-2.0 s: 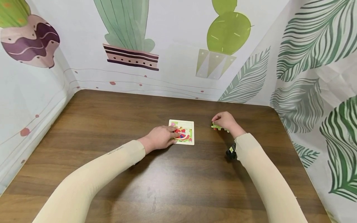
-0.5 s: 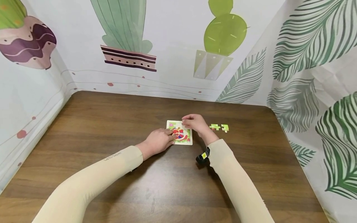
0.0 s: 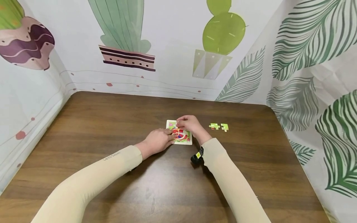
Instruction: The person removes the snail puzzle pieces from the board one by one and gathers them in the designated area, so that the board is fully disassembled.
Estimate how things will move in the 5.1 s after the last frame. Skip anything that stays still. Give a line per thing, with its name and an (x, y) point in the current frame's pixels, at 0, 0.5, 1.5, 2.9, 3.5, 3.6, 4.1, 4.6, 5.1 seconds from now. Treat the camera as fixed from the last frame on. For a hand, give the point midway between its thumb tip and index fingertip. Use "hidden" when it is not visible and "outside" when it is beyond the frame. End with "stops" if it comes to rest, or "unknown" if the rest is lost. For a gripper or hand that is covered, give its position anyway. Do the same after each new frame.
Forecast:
pink and green corner puzzle piece: (172, 125) (172, 125) (172, 124) (172, 124) (172, 123) (172, 123) (179, 121) (190, 120) (196, 121)
right hand: (178, 122) (177, 122) (175, 122) (176, 122) (176, 121) (177, 121) (182, 117) (193, 117) (199, 118)

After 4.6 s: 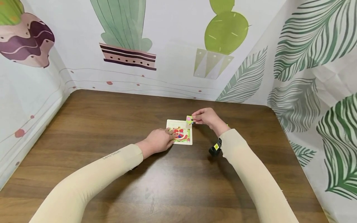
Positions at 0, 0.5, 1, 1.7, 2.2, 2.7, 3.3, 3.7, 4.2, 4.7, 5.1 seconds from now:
pink and green corner puzzle piece: (190, 120) (196, 121) (200, 124) stops
left hand: (176, 139) (176, 139) (176, 139) (175, 139) (176, 139) (175, 139) (175, 140) (176, 140) (182, 143) stops
right hand: (193, 116) (200, 118) (203, 121) (203, 122) (203, 123) (202, 123) (202, 120) (200, 118) (192, 122) (188, 125) (187, 126)

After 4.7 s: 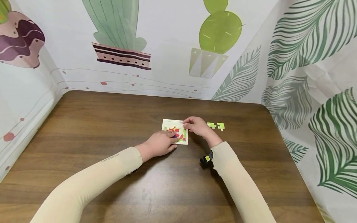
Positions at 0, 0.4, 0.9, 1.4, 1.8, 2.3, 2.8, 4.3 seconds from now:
green, white and red edge puzzle piece: (183, 132) (183, 132) (183, 132) (182, 131) (182, 130) (182, 130) (182, 130) (214, 130)
right hand: (184, 124) (183, 125) (183, 125) (184, 126) (184, 127) (184, 128) (185, 127) (218, 127)

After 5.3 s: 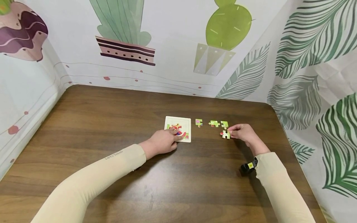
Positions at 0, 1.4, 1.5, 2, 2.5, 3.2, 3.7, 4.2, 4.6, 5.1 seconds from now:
right hand: (229, 131) (229, 131) (229, 131) (229, 131) (230, 130) (224, 121) (199, 121) (186, 123) (182, 124) (182, 126)

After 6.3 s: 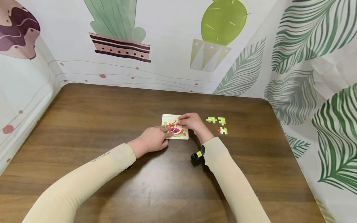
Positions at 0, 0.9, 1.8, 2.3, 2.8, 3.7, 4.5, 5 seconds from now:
red multicolored snail shell puzzle piece: (175, 126) (175, 126) (175, 125) (175, 125) (181, 124) (201, 119) (210, 125) (212, 128)
right hand: (178, 120) (178, 122) (179, 121) (180, 121) (186, 120) (206, 116) (213, 122) (215, 124)

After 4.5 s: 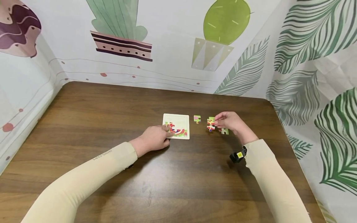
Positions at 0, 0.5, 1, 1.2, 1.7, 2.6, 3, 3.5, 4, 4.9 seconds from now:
right hand: (215, 122) (217, 124) (217, 126) (217, 126) (217, 126) (216, 125) (216, 125) (210, 120) (194, 118) (174, 122)

